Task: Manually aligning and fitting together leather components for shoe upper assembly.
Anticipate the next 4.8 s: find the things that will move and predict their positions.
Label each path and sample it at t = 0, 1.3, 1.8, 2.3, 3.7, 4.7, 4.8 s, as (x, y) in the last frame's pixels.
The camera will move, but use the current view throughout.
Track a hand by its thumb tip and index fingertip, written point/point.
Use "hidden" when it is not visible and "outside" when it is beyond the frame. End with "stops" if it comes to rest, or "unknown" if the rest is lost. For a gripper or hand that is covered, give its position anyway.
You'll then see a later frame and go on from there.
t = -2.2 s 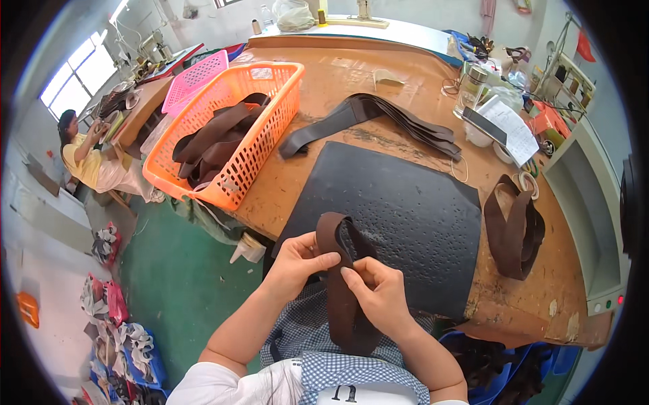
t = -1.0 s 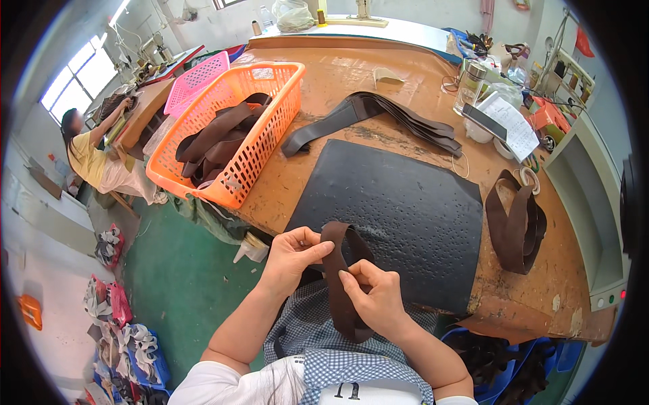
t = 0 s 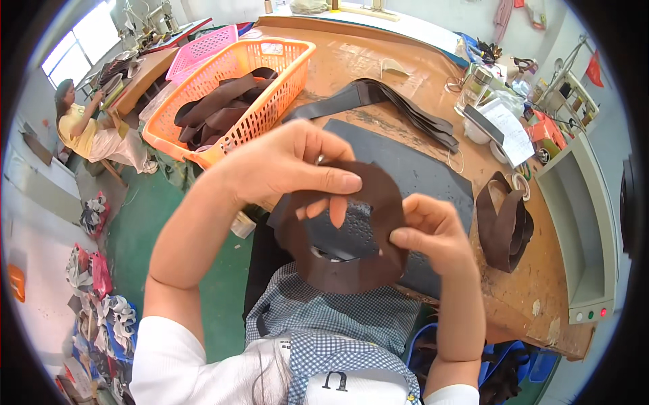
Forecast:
brown leather loop: (385, 208) (417, 226) (404, 223) (401, 213) (396, 210) stops
left hand: (360, 182)/(350, 193) (341, 254)/(351, 243) (330, 237)/(327, 233) (344, 241)/(351, 227) (325, 274)/(341, 254) stops
right hand: (393, 236)/(387, 213) (369, 296)/(394, 254) (356, 259)/(358, 249) (353, 247)/(355, 243) (375, 271)/(368, 256) (354, 269)/(358, 261) (354, 269)/(356, 260)

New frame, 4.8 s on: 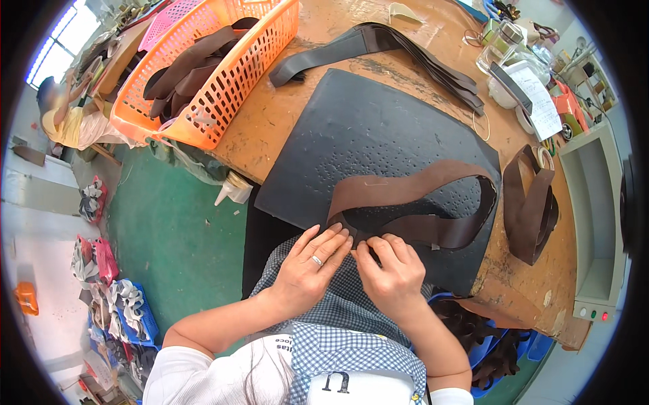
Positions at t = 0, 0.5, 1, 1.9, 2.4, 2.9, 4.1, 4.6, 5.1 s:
right hand: (360, 256)/(364, 247) (362, 255)/(364, 248) (361, 256)/(364, 249) (368, 254)/(367, 249) (362, 255)/(362, 250) (367, 252)/(367, 247) (368, 246)/(374, 244) (362, 253)/(368, 250) (419, 234)/(413, 231)

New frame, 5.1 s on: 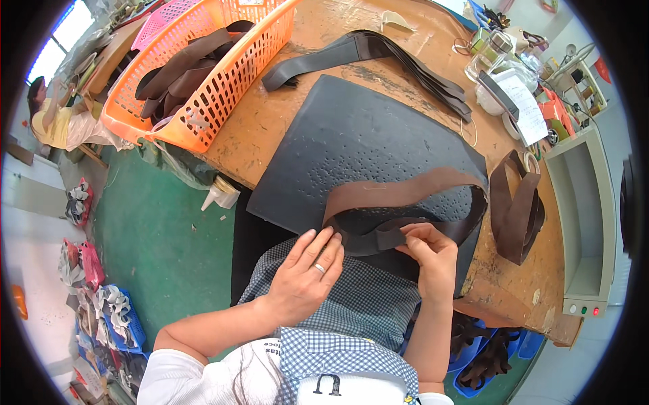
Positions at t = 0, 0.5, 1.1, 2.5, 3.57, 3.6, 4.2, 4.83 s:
brown leather loop: (404, 192) (401, 187) (390, 183) (384, 171) (383, 174) (383, 174) (391, 189) (383, 179)
left hand: (328, 270)/(339, 250) (358, 256)/(350, 246) (339, 253)/(341, 243) (341, 254)/(342, 245) (338, 248)/(334, 246) (338, 248)/(334, 245) (320, 260)/(334, 242) (328, 253)/(338, 232)
right hand: (409, 236)/(403, 234) (383, 257)/(382, 246) (375, 260)/(377, 248) (369, 253)/(370, 240) (353, 268)/(351, 246) (351, 268)/(350, 246) (361, 268)/(349, 245) (356, 270)/(352, 247)

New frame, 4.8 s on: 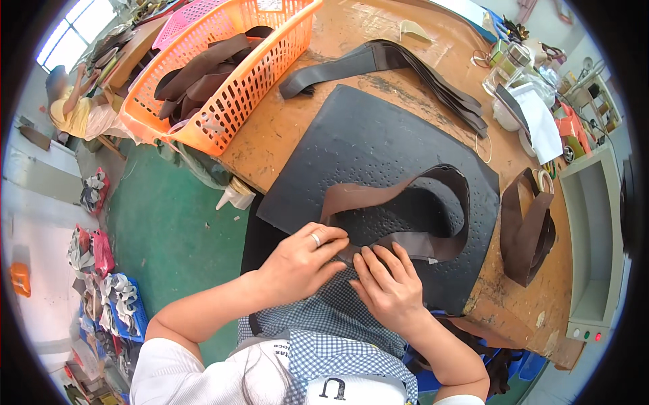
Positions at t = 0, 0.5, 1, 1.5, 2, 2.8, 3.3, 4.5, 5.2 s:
brown leather loop: (393, 191) (405, 204) (402, 198) (404, 202) (404, 209) (404, 212) (402, 199) (416, 228) (398, 227)
left hand: (333, 262)/(345, 242) (330, 268)/(344, 250) (328, 273)/(341, 258) (338, 253)/(343, 247) (337, 259)/(340, 248) (337, 255)/(341, 250) (338, 269)/(348, 254) (392, 249)/(398, 222) (373, 231)/(371, 221)
right hand: (360, 280)/(358, 258) (364, 271)/(362, 253) (367, 276)/(360, 254) (356, 270)/(359, 259) (356, 271)/(358, 261) (358, 276)/(356, 264) (367, 276)/(366, 258) (442, 200)/(427, 204) (374, 245)/(385, 221)

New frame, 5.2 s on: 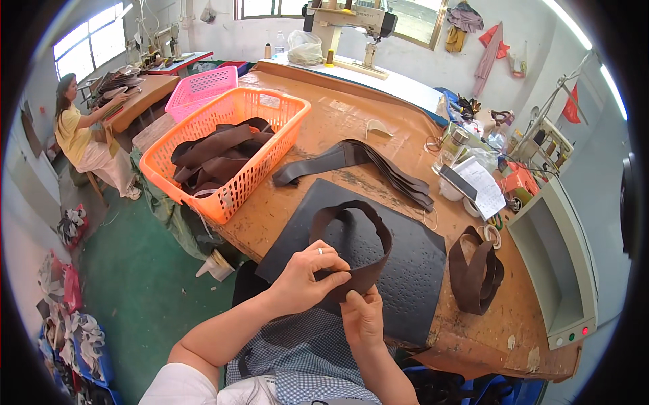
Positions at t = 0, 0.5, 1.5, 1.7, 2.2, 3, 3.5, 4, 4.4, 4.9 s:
brown leather loop: (363, 276) (365, 266) (340, 248) (344, 245) (356, 254) (367, 251) (366, 285) (394, 295) (469, 310) (478, 276)
left hand: (346, 279)/(344, 272) (349, 280)/(348, 264) (354, 258)/(347, 249) (357, 252)/(352, 247) (362, 277)/(360, 268) (361, 259)/(372, 263) (356, 300)/(366, 309) (359, 311)/(357, 317) (420, 291)/(421, 309) (400, 319)/(403, 324)
right hand: (347, 292)/(354, 276) (356, 282)/(359, 270) (359, 276)/(352, 265) (362, 273)/(356, 265) (390, 274)/(378, 268) (350, 321)/(355, 310) (378, 313)/(385, 315) (411, 266)/(418, 269) (508, 271)/(505, 288) (476, 299)/(482, 290)

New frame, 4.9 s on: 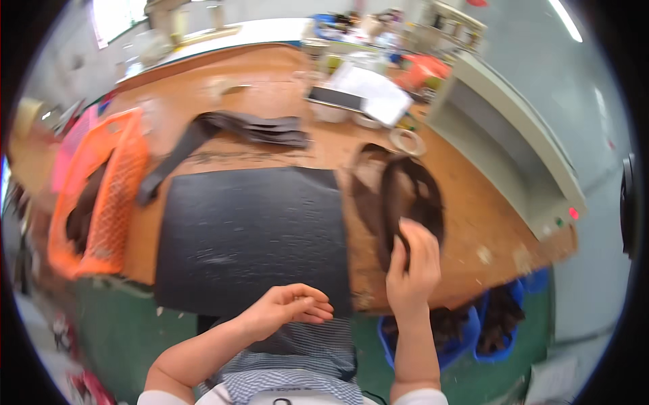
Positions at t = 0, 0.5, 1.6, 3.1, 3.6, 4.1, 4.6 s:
brown leather loop: (396, 208) (395, 221) stops
long dark leather strip: hidden hidden (194, 151) (241, 296) (271, 278) (239, 258) (242, 265)
left hand: (311, 296)/(323, 295) (299, 381)/(342, 348) (162, 199)/(161, 198) (145, 321)/(144, 319) (180, 191)/(180, 179) (235, 293)/(231, 293) (231, 285)/(232, 293)
right hand: (403, 239)/(404, 227) (287, 279)/(280, 269) (287, 277)/(283, 269) (286, 266)/(277, 274) (284, 277)/(259, 285) (245, 265)/(241, 265) (244, 285)/(243, 274)

